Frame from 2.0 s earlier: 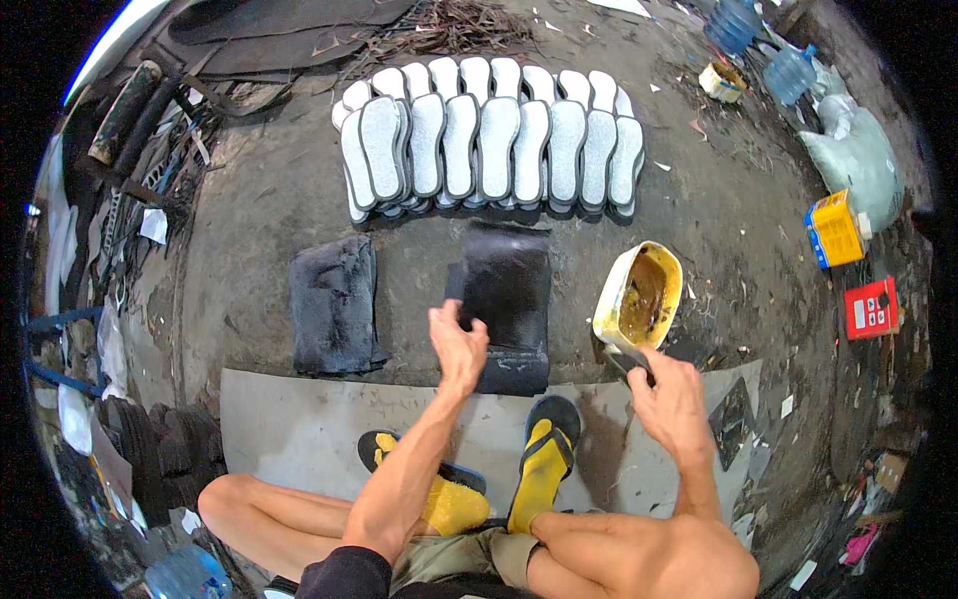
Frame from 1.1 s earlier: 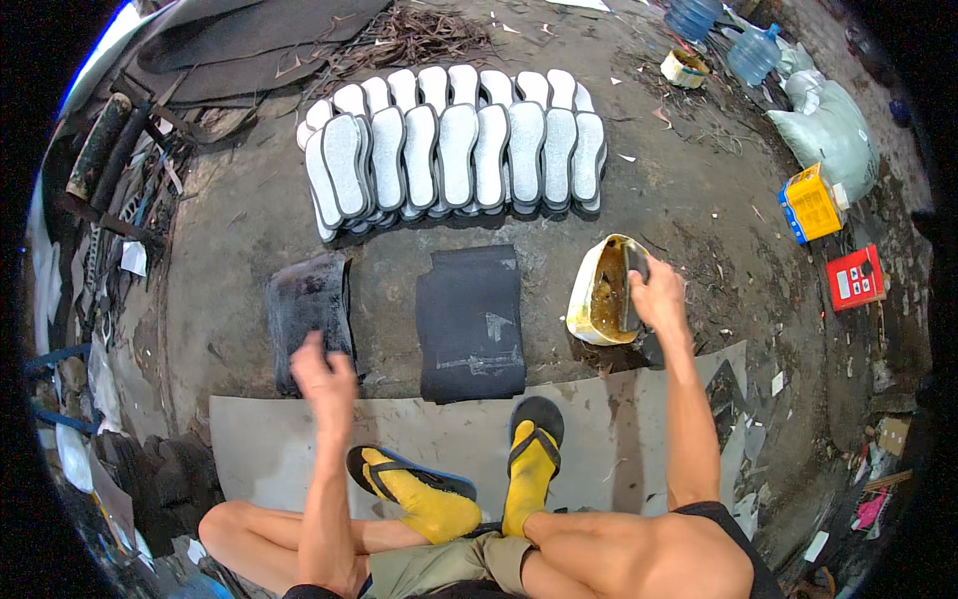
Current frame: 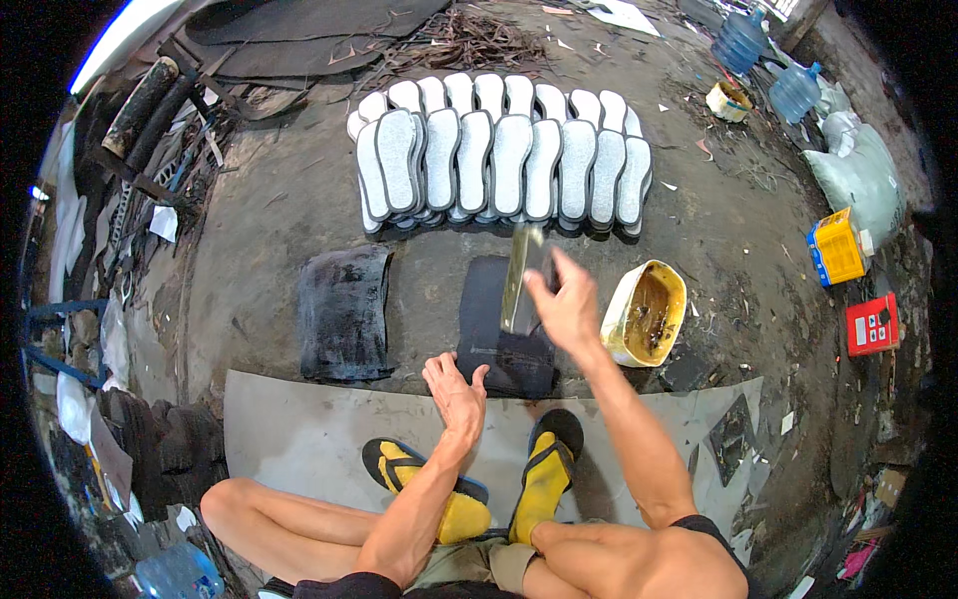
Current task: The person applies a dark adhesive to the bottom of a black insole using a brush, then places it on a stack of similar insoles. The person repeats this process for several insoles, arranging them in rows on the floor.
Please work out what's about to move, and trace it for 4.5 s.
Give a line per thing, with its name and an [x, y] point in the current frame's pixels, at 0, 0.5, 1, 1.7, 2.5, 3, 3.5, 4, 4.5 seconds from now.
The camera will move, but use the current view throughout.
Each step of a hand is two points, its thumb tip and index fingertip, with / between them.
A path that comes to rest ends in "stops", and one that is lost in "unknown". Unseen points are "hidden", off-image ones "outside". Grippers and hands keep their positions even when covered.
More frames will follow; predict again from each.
flat glue scraper: [525, 276] [542, 309] [542, 305] [437, 316] [533, 282] [511, 286] [513, 279] [507, 296] [493, 335]
black rubber sheet: [506, 325] [506, 325] [509, 325] [517, 324] [500, 328] [499, 328] [506, 318] [516, 307] [524, 305]
left hand: [482, 371]/[454, 354] [483, 369]/[459, 358] [479, 374]/[469, 361] [481, 369]/[469, 333] [498, 388]/[480, 387] [499, 385]/[482, 385] [514, 365]/[491, 370] [483, 362]/[470, 351] [452, 363]/[453, 341]
right hand: [525, 275]/[538, 251] [551, 301]/[561, 281] [550, 302]/[560, 280] [457, 321]/[437, 310] [552, 282]/[530, 275] [531, 298]/[511, 288] [531, 273]/[514, 267] [522, 304]/[507, 290] [515, 340]/[501, 335]

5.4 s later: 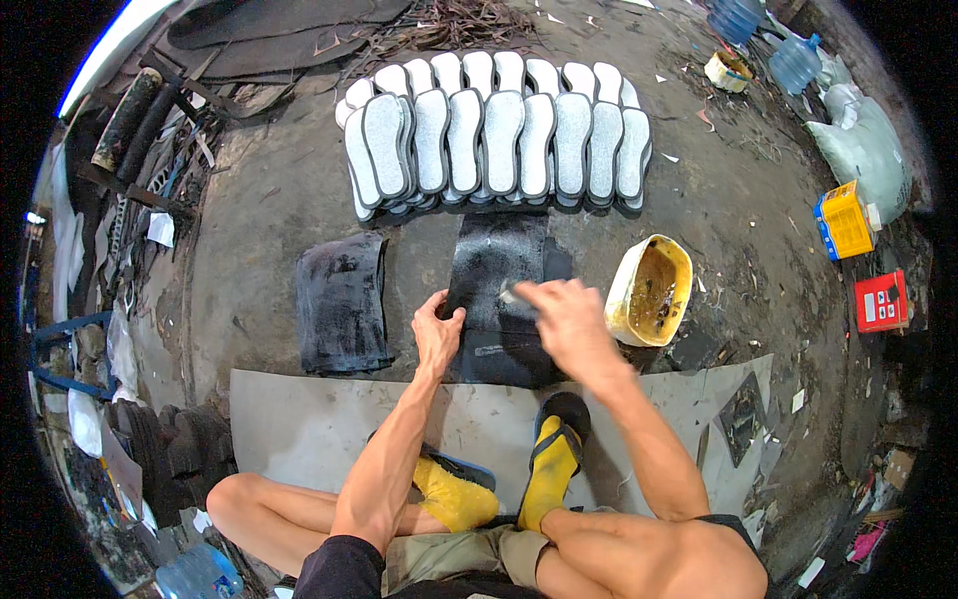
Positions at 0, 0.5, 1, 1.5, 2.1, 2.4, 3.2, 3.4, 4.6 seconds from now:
flat glue scraper: [516, 299] [516, 347] [685, 285] [704, 291] [508, 278] [523, 260] [516, 276] [524, 318] [529, 281]
black rubber sheet: [498, 282] [491, 274] [342, 301] stops
black rubber sheet: [506, 368] [506, 368] [506, 368] [506, 368] [512, 312] [509, 311] [504, 316] [512, 316] [520, 299]
left hand: [462, 309]/[448, 290] [449, 310]/[442, 291] [301, 352]/[280, 343] [486, 346]/[454, 322] [493, 339]/[473, 327] [491, 338]/[476, 324] [501, 371]/[490, 368] [502, 371]/[491, 370] [486, 343]/[477, 335]
right hand: [539, 318]/[522, 293] [561, 353]/[538, 345] [688, 279]/[697, 261] [721, 286]/[716, 279] [513, 273]/[522, 249] [536, 268]/[529, 247] [528, 277]/[503, 270] [553, 316]/[532, 304] [548, 287]/[536, 271]

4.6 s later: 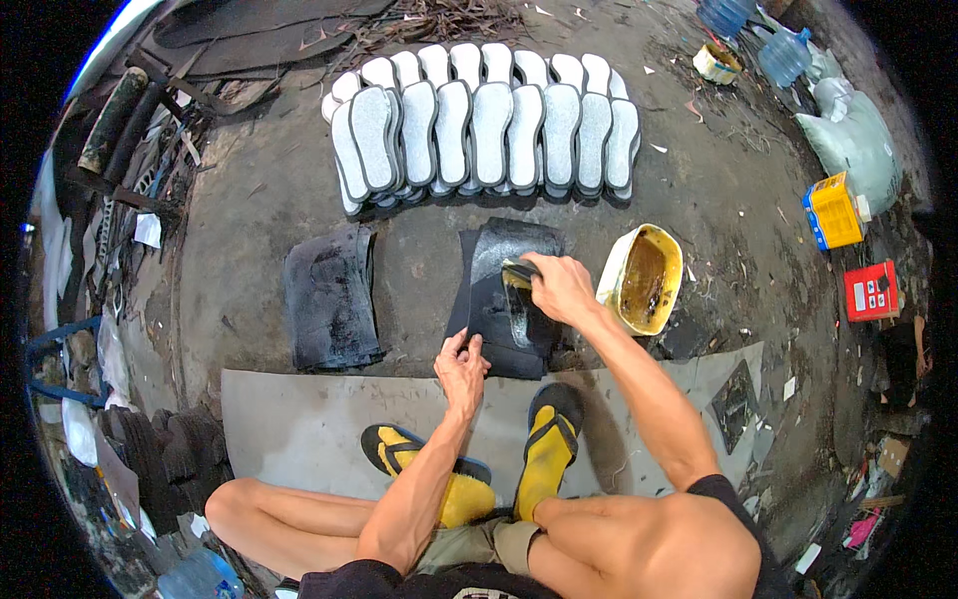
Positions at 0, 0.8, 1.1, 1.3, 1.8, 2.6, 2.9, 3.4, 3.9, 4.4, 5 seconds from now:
flat glue scraper: [519, 273] [517, 311] [647, 274] [631, 332] [503, 362] [571, 311] [678, 275] [706, 291] [668, 154] [521, 274] [487, 255]
black rubber sheet: [510, 291] [526, 278] [527, 282] [519, 273] [500, 282] [333, 282] [332, 297] stops
left hand: [477, 336]/[468, 328] [465, 322]/[462, 306] [499, 326]/[479, 307] [473, 300]/[464, 291] [452, 292]/[444, 280] [313, 330]/[299, 317] [350, 332]/[333, 323] [479, 320]/[447, 308] [476, 317]/[447, 292] [482, 337]/[459, 306] [478, 338]/[459, 329]
right hand: [539, 279]/[526, 263] [534, 317]/[525, 296] [645, 312]/[652, 276] [638, 352]/[639, 327] [528, 365]/[505, 354] [576, 329]/[576, 299] [681, 272]/[689, 251] [720, 285]/[715, 281] [713, 156]/[692, 127] [538, 271]/[540, 250] [502, 266]/[478, 252]

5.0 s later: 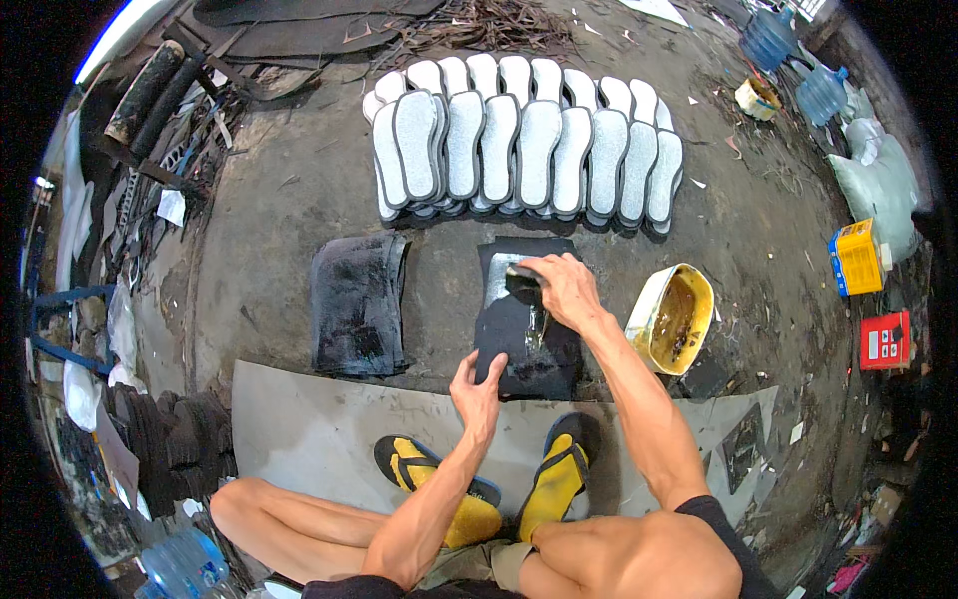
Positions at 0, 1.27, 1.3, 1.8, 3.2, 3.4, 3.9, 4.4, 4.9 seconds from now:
flat glue scraper: [522, 277] [544, 299] [536, 295] [514, 304] [512, 327] [505, 370] [636, 301] [677, 313] [625, 350]
black rubber sheet: [527, 319] [529, 311] [530, 310] [531, 298] [501, 294] [500, 291] [358, 303] stops
left hand: [504, 359]/[484, 347] [502, 362]/[487, 349] [505, 361]/[492, 351] [500, 364]/[484, 352] [462, 330]/[453, 314] [459, 318]/[450, 303] [311, 355]/[286, 349] [510, 360]/[468, 330] [502, 357]/[484, 332]
right hand: [536, 290]/[513, 273] [561, 319]/[545, 300] [550, 305]/[536, 286] [536, 304]/[521, 293] [538, 334]/[520, 323] [531, 377]/[509, 365] [639, 320]/[649, 292] [691, 296]/[697, 284] [645, 347]/[637, 320]

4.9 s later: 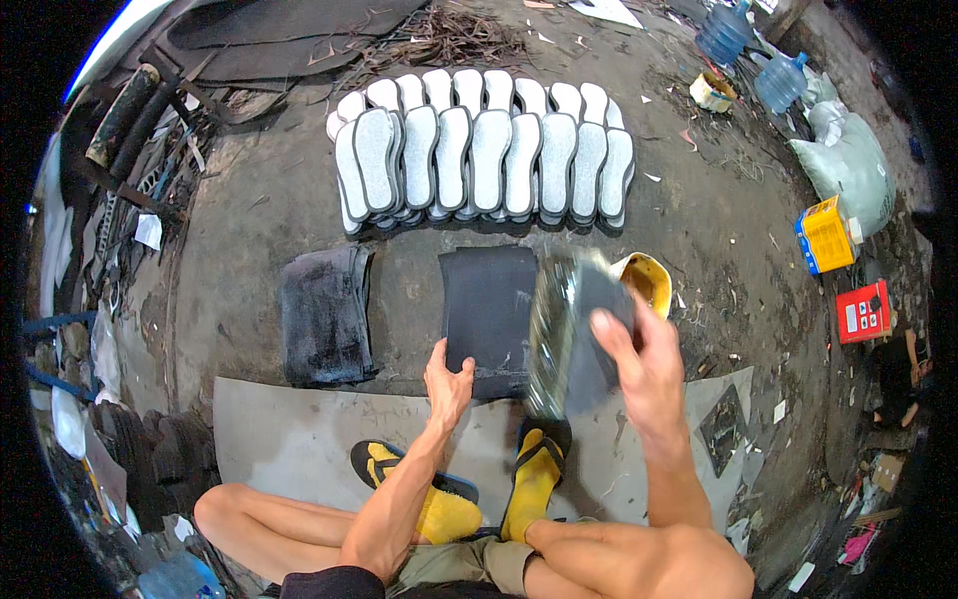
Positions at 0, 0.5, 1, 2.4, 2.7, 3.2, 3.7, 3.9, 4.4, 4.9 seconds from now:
flat glue scraper: [576, 334] [513, 270] [487, 282] [498, 295] [446, 311] [478, 362] [635, 355] [688, 338] [635, 295] [615, 384]
black rubber sheet: [488, 320] [488, 320] [474, 312] [488, 303] [499, 295] [500, 301] [494, 298] [389, 279] [333, 298] [333, 298]
left hand: [467, 358]/[449, 336] [470, 361]/[456, 324] [464, 361]/[447, 349] [466, 360]/[457, 354] [470, 355]/[458, 355] [438, 339]/[443, 338] [456, 324]/[449, 309] [345, 310]/[338, 290] [423, 340]/[400, 323] [474, 351]/[444, 329]
right hand: [594, 328]/[587, 304] [514, 278]/[510, 260] [501, 285]/[481, 273] [513, 302]/[500, 291] [471, 303]/[448, 298] [501, 361]/[483, 347] [649, 361]/[653, 342] [692, 323]/[699, 304] [642, 282]/[649, 272] [642, 362]/[635, 345]

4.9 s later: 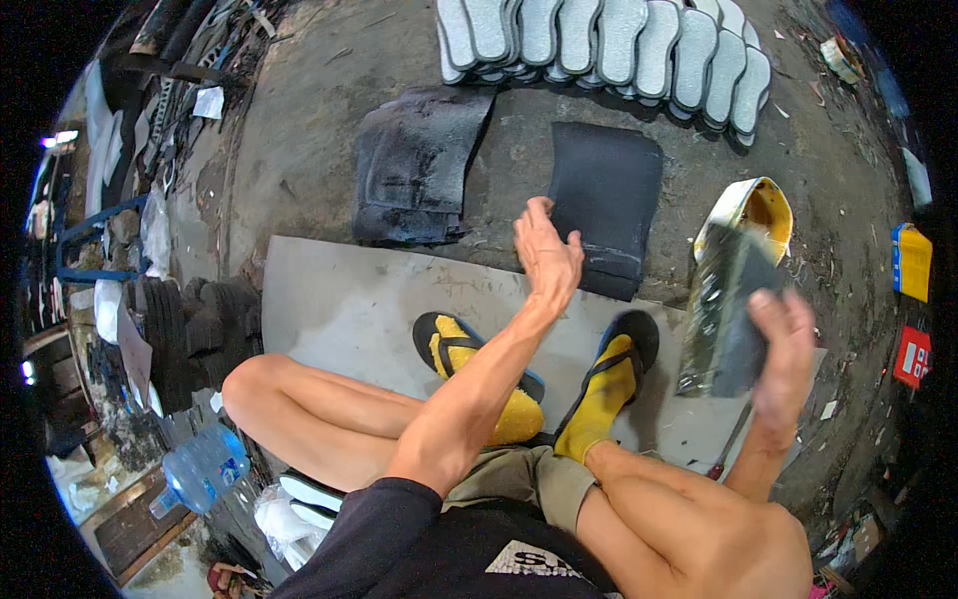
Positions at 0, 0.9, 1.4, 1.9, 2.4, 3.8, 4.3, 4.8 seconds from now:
flat glue scraper: [729, 311] [527, 166] [556, 217] [638, 162] [598, 157] [541, 220] [579, 256] [740, 274]
black rubber sheet: [603, 205] [603, 205] [601, 206] [593, 211] [594, 207] [610, 188] [612, 190] [620, 186]
left hand: [575, 232]/[547, 201] [566, 250]/[557, 214] [573, 258]/[574, 257] [570, 272]/[565, 266] [569, 273]/[562, 266] [563, 241]/[551, 233] [524, 236]/[531, 218] [581, 231]/[563, 212]
right hand: [765, 297]/[757, 275] [557, 171]/[541, 163] [590, 202]/[559, 202] [648, 185]/[640, 166] [607, 165]/[586, 153] [575, 202]/[553, 192] [600, 259]/[585, 239] [742, 292]/[755, 265]

